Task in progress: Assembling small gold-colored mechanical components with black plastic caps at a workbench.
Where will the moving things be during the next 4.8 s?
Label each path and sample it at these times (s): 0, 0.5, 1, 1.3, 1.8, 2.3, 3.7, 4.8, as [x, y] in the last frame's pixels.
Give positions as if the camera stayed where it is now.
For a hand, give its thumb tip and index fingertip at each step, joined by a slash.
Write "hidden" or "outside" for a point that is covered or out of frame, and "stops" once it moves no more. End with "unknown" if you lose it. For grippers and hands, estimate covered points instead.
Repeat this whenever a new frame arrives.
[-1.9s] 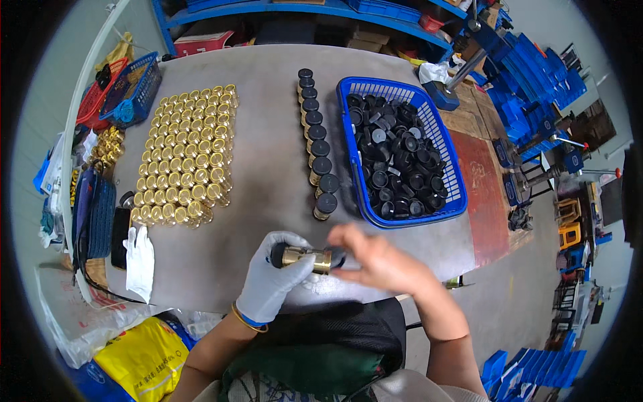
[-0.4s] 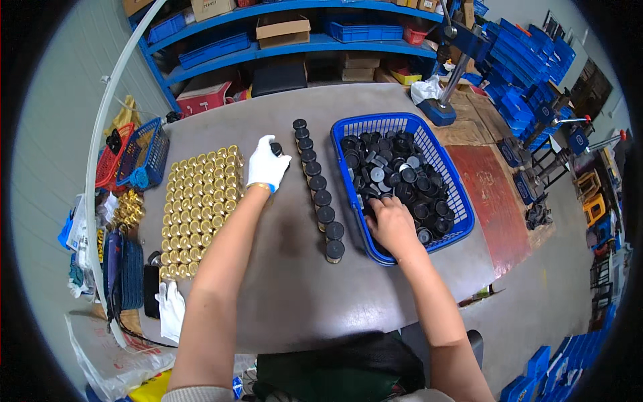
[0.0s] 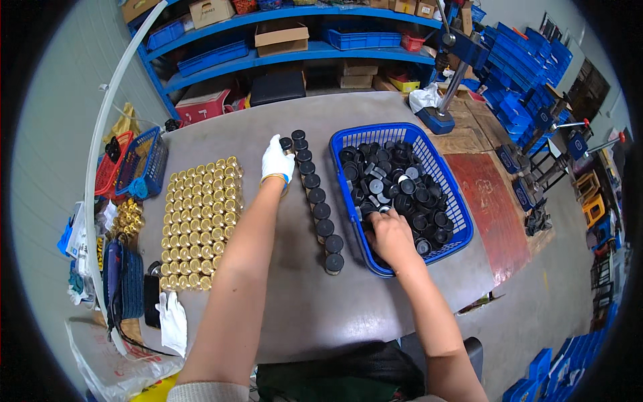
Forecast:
gold cylindrical component: hidden hidden [286, 299] [321, 310] [322, 323] [331, 331] [326, 325] [288, 199]
black plastic cap: hidden hidden [343, 292] [349, 305] [351, 315] [362, 330] [306, 326] hidden
black plastic cap: hidden hidden hidden hidden hidden hidden [351, 326] [280, 195]
left hand: [292, 154]/[277, 136] [259, 267]/[235, 222] [289, 294]/[285, 284] [327, 307]/[325, 297] [335, 324]/[328, 310] [349, 335]/[345, 322] [342, 329]/[323, 314] [298, 201]/[273, 175]
right hand: [372, 231]/[375, 222] [371, 229]/[377, 222] [354, 287]/[345, 278] [353, 305]/[339, 291] [351, 333]/[347, 306] [355, 341]/[363, 321] [360, 337]/[355, 311] [375, 230]/[382, 224]

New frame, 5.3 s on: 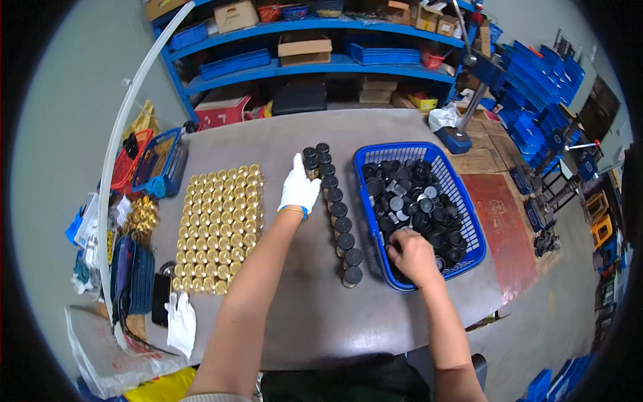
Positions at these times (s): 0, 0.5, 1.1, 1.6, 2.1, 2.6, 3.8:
gold cylindrical component: hidden hidden [342, 327] [341, 332] [354, 338] [359, 334] [344, 332]
black plastic cap: hidden [400, 243] [370, 325] [367, 336] [382, 333] [364, 323] [325, 330]
left hand: [319, 182]/[297, 155] [271, 269]/[262, 240] [348, 327]/[346, 314] [355, 335]/[352, 324] [370, 344]/[365, 327] [368, 341]/[356, 303] [360, 337]/[344, 319]
right hand: [394, 248]/[399, 243] [391, 256]/[406, 231] [368, 342]/[367, 313] [368, 347]/[367, 323] [375, 337]/[387, 332] [400, 246]/[401, 226] [375, 349]/[372, 321]

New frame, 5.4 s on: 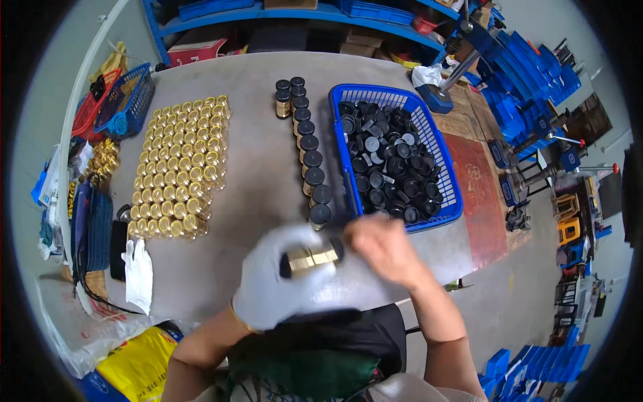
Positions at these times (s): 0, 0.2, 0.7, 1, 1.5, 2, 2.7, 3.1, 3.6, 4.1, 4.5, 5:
gold cylindrical component: [311, 259] [275, 147] [286, 115] stops
gold cylindrical component: hidden hidden hidden hidden [282, 228] [305, 271] [327, 295] [325, 285] [312, 269] [309, 273] [307, 283] [310, 286]
black plastic cap: [337, 249] [271, 146] [285, 106] stops
black plastic cap: hidden hidden hidden [382, 180] [322, 252] [334, 271] [356, 288] [318, 275] [285, 268] [287, 266] [284, 281] [286, 279]
black plastic cap: hidden hidden hidden hidden hidden hidden hidden hidden [341, 268] [336, 279] [337, 284] [339, 291]
left hand: [322, 275]/[311, 242] [289, 156]/[265, 122] [283, 135]/[265, 101] [232, 198]/[220, 151] [276, 228]/[268, 210] [311, 266]/[309, 255] [339, 302]/[338, 279] [336, 286]/[329, 255] [318, 272]/[304, 255] [322, 273]/[306, 255] [322, 283]/[303, 263] [326, 289]/[309, 263]
right hand: [349, 238]/[353, 240] [365, 193]/[368, 181] [366, 200]/[367, 191] [371, 182]/[381, 169] [321, 267]/[327, 234] [333, 290]/[331, 256] [344, 278]/[350, 288] [378, 205]/[384, 199] [340, 289]/[336, 241] [338, 290]/[338, 261] [337, 300]/[335, 270] [334, 296]/[345, 276]

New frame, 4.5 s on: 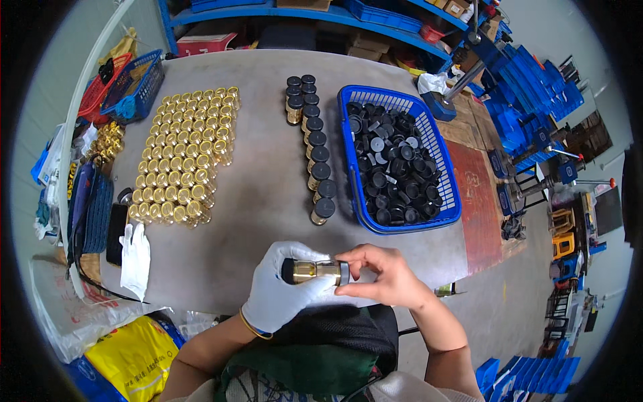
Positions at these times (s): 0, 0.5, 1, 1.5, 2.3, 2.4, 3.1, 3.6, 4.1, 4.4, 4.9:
gold cylindrical component: [314, 271] [319, 273] [288, 142] [300, 121] stops
gold cylindrical component: hidden hidden hidden hidden [319, 245] [323, 253] [321, 267] [327, 274] [339, 278] [318, 251] [318, 260]
black plastic cap: [344, 273] [346, 279] [284, 140] [300, 114] stops
black plastic cap: hidden hidden hidden hidden [340, 253] [349, 257] [346, 277] [356, 279] [344, 272] [289, 248] [292, 258]
black plastic cap: hidden hidden hidden hidden hidden hidden hidden hidden hidden [352, 246] [346, 263]
left hand: [325, 275]/[308, 253] [330, 280]/[314, 254] [298, 151]/[276, 116] [282, 146]/[268, 107] [307, 236]/[306, 235] [317, 252]/[317, 246] [333, 270]/[330, 261] [343, 288]/[340, 270] [342, 284]/[341, 248] [325, 254]/[310, 235] [327, 266]/[312, 248]
right hand: [339, 292]/[339, 262] [337, 287]/[348, 269] [376, 192]/[384, 187] [375, 194]/[381, 189] [333, 269]/[335, 237] [338, 276]/[340, 240] [345, 290]/[347, 260] [353, 280]/[361, 269] [378, 197]/[381, 192] [353, 259]/[352, 218] [342, 280]/[344, 248]

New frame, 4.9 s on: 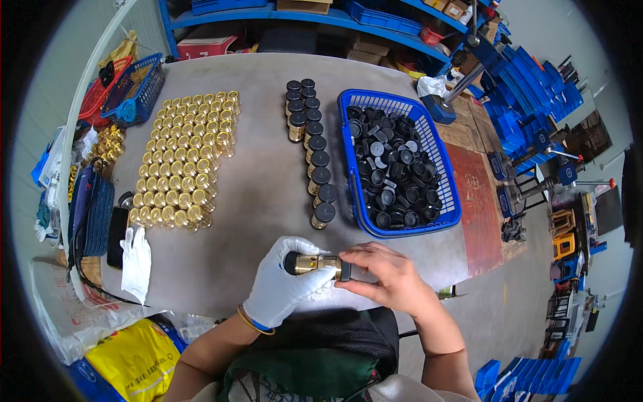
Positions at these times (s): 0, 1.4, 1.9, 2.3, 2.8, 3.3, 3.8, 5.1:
gold cylindrical component: [316, 265] [296, 139] stops
gold cylindrical component: hidden hidden hidden [285, 193] [309, 258] [310, 266] [325, 272] [315, 258]
black plastic cap: [345, 268] [296, 131] stops
black plastic cap: hidden hidden hidden [349, 221] [341, 262] [339, 273] [355, 272] [291, 256]
left hand: [326, 270]/[311, 253] [300, 146]/[282, 111] [239, 161]/[229, 124] [277, 189]/[275, 185] [322, 262]/[319, 250] [327, 272]/[321, 259] [343, 283]/[335, 269] [327, 264]/[313, 246]
right hand: [341, 284]/[343, 253] [368, 200]/[376, 194] [373, 196]/[384, 184] [343, 237]/[356, 210] [337, 280]/[338, 246] [338, 288]/[339, 257] [352, 271]/[358, 267] [342, 278]/[343, 247]

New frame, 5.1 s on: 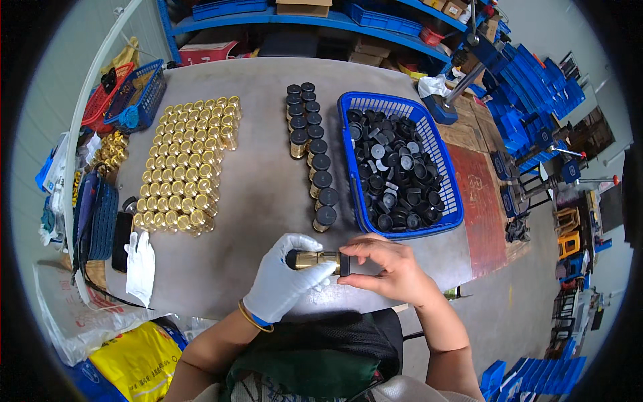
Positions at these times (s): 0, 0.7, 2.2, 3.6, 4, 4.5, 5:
gold cylindrical component: [316, 261] [329, 267] [307, 161] stops
gold cylindrical component: hidden hidden [243, 151] [327, 273] [338, 279] [348, 280] [328, 249]
black plastic cap: [292, 259] [303, 271] hidden hidden hidden hidden hidden
black plastic cap: [344, 264] [357, 264] [308, 150] stops
black plastic cap: hidden hidden [363, 211] [357, 282] [367, 276] [355, 268] [303, 252]
left hand: [328, 267]/[315, 249] [335, 276]/[326, 245] [245, 156]/[245, 139] [345, 274]/[341, 266] [353, 286]/[349, 268] [363, 288]/[354, 242] [338, 256]/[329, 236]
right hand: [344, 281]/[344, 250] [352, 243]/[349, 281] [352, 227]/[360, 196] [360, 292]/[360, 271] [359, 279]/[368, 280] [380, 163]/[388, 146] [362, 268]/[356, 233]

